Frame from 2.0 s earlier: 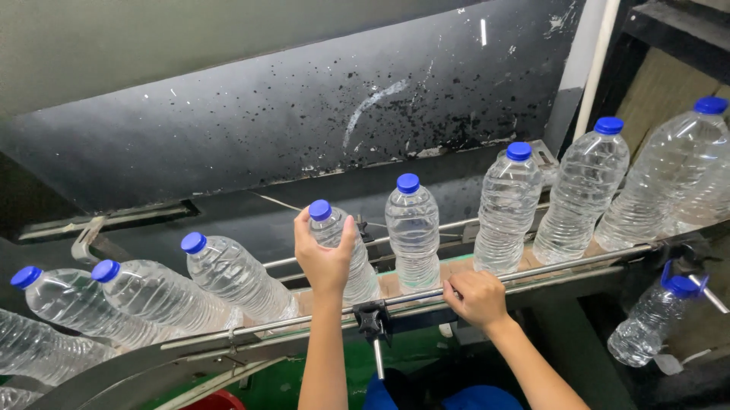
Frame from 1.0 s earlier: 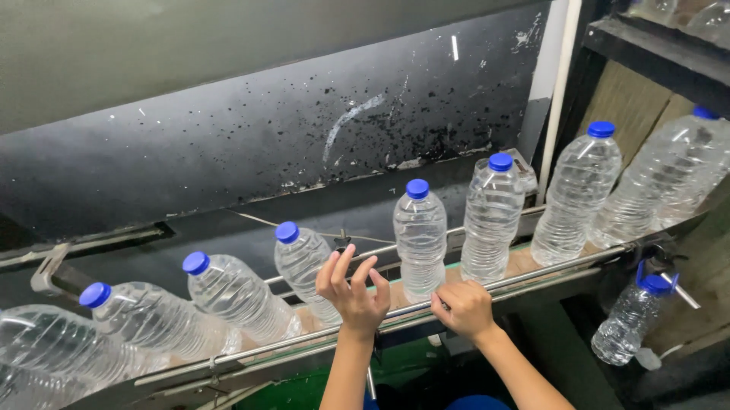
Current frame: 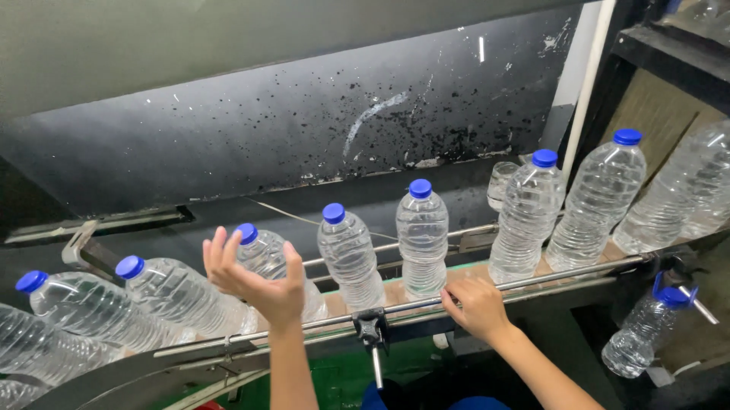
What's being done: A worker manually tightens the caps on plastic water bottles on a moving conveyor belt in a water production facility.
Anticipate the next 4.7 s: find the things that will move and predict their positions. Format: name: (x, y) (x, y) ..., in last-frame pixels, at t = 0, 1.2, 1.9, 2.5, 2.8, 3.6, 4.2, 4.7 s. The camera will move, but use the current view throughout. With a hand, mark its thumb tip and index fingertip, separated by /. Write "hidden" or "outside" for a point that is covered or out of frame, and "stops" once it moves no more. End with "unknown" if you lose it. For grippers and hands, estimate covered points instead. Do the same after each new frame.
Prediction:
blue-capped water bottle: (188, 298) (408, 269) (520, 228) (520, 228) (520, 228) (520, 228) hidden hidden
blue-capped water bottle: (100, 312) (100, 312) (372, 258) (433, 259) (452, 245) (517, 232) (587, 210) (587, 210)
left hand: (289, 243)/(245, 232) (424, 227)/(400, 214) (393, 233)/(364, 195) (466, 240)/(437, 211) (472, 237)/(434, 192) (264, 226)/(242, 221) (332, 212)/(318, 210) (386, 208)/(358, 183)
right hand: (441, 290)/(447, 296) (381, 201)/(402, 207) (334, 219)/(354, 197) (411, 192)/(433, 199) (440, 182)/(463, 185) (518, 160)/(537, 167) (394, 198)/(397, 183) (446, 187)/(450, 176)

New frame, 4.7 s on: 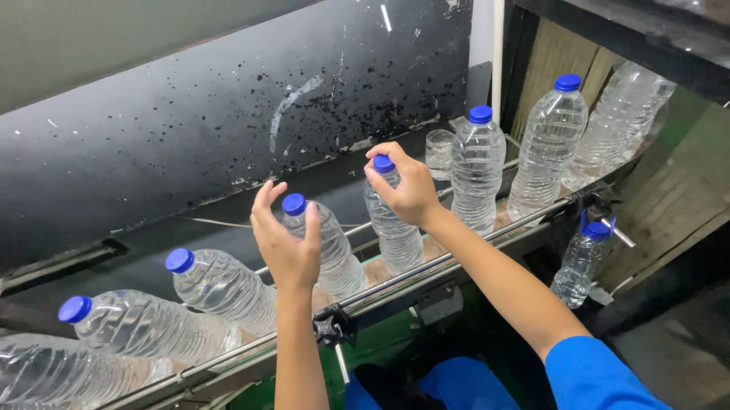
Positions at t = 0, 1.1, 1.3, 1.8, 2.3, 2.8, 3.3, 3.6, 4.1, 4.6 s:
blue-capped water bottle: hidden hidden (109, 350) (109, 350) (207, 310) (288, 304) (341, 273) (344, 258) (370, 227) (471, 192)
blue-capped water bottle: hidden hidden hidden (48, 378) (48, 378) (48, 378) (48, 378) (48, 378) (48, 378) (337, 246)
left hand: (307, 208)/(271, 187) (249, 236)/(213, 229) (258, 230)/(235, 217) (210, 275)/(177, 266) (185, 264)/(150, 257) (282, 254)/(266, 242) (339, 228)/(317, 224) (364, 213)/(285, 189) (326, 214)/(269, 197) (371, 245)/(316, 190)
right hand: (368, 173)/(370, 161) (434, 246)/(432, 242) (433, 247)/(431, 243) (434, 246)/(436, 247) (436, 247)/(435, 246) (284, 274)/(282, 256) (305, 237)/(299, 234) (298, 207)/(323, 203) (332, 166)/(345, 152) (312, 200)/(318, 200)

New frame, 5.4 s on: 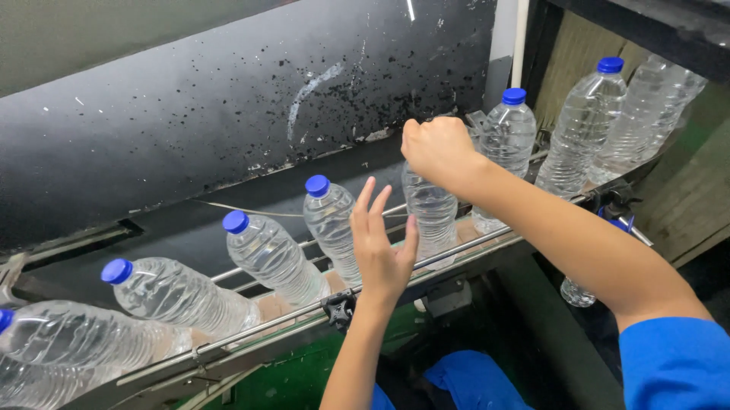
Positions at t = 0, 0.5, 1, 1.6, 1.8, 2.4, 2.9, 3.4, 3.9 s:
blue-capped water bottle: (431, 203) (470, 190) (442, 178) (442, 178) (442, 178) hidden hidden hidden hidden
blue-capped water bottle: hidden hidden hidden hidden hidden (43, 339) (43, 339) (128, 307) (202, 298)
left hand: (409, 217)/(387, 188) (224, 246)/(226, 240) (170, 242)/(126, 246) (236, 228)/(224, 230) (263, 223)/(253, 220) (124, 274)/(109, 268) (74, 281)/(8, 298) (155, 254)/(159, 252) (226, 239)/(222, 240)
right hand: (412, 139)/(422, 145) (461, 111)/(477, 116) (440, 113)/(456, 88) (306, 206)/(303, 173) (332, 195)/(329, 168) (395, 159)/(393, 135) (446, 139)/(445, 113) (408, 159)/(406, 131) (208, 249)/(171, 248)

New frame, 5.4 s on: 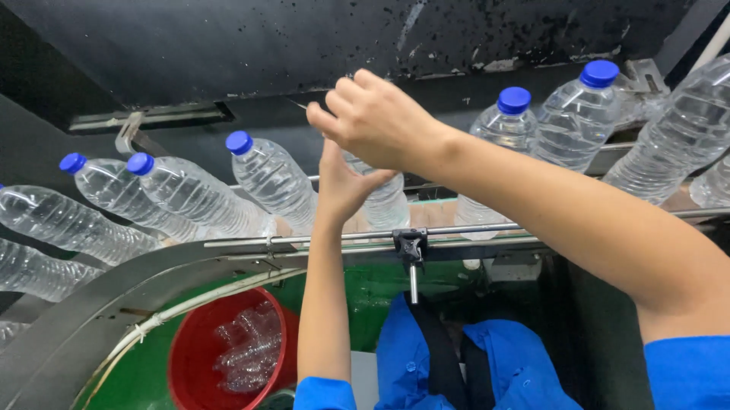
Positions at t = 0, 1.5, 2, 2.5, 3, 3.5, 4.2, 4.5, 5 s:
cream cloth: hidden hidden hidden (298, 409) (388, 347) (402, 371) (346, 333) (299, 321) (319, 388)
blue-capped water bottle: (380, 188) (541, 163) hidden hidden hidden hidden hidden hidden hidden
left hand: (402, 172)/(361, 118) (384, 312)/(386, 304) unknown
right hand: (329, 129)/(321, 107) (570, 60)/(594, 75) unknown

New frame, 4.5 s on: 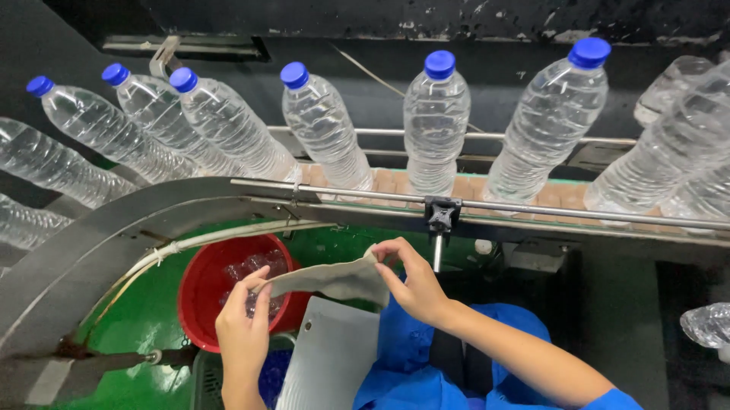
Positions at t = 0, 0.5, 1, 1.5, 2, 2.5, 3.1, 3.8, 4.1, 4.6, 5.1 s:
cream cloth: (331, 281) (361, 334) stops
blue-capped water bottle: (171, 125) (171, 125) (171, 125) (395, 151) (459, 156) (532, 150) outside outside outside hidden hidden
blue-capped water bottle: (108, 134) (108, 134) (108, 134) (108, 134) (108, 134) (108, 134) (546, 163) (681, 154) (716, 137) outside outside
left hand: (268, 290)/(270, 286) (285, 399)/(272, 371) (329, 173)/(309, 147) (415, 122)/(396, 88) (498, 113)/(460, 63) (521, 122)/(520, 89) (575, 145)/(566, 125) (717, 126)/(678, 122) outside/(718, 49) (424, 94)/(418, 60) (314, 61)/(295, 57)
right hand: (379, 265)/(372, 254) (368, 387)/(357, 382) (409, 300)/(397, 294) (359, 81)/(362, 55) (454, 68)/(456, 61) (502, 43)/(551, 24) (537, 126)/(570, 66) (697, 84)/outside (722, 43)/outside outside unknown

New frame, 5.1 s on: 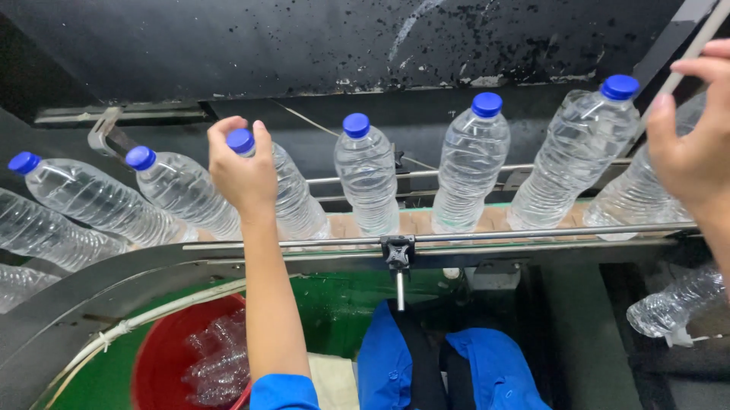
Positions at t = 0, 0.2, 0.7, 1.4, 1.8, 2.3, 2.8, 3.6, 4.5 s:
cream cloth: (332, 382) (332, 382) (332, 382) (332, 382) (312, 397) (323, 395) (324, 387) (324, 387) hidden
left hand: (256, 124)/(237, 122) (284, 124)/(282, 131) (356, 127)/(353, 133) (311, 359)/(295, 346) (347, 354)/(343, 361) (307, 390)/(297, 370) outside (413, 377)/(417, 361) (445, 353)/(452, 354)

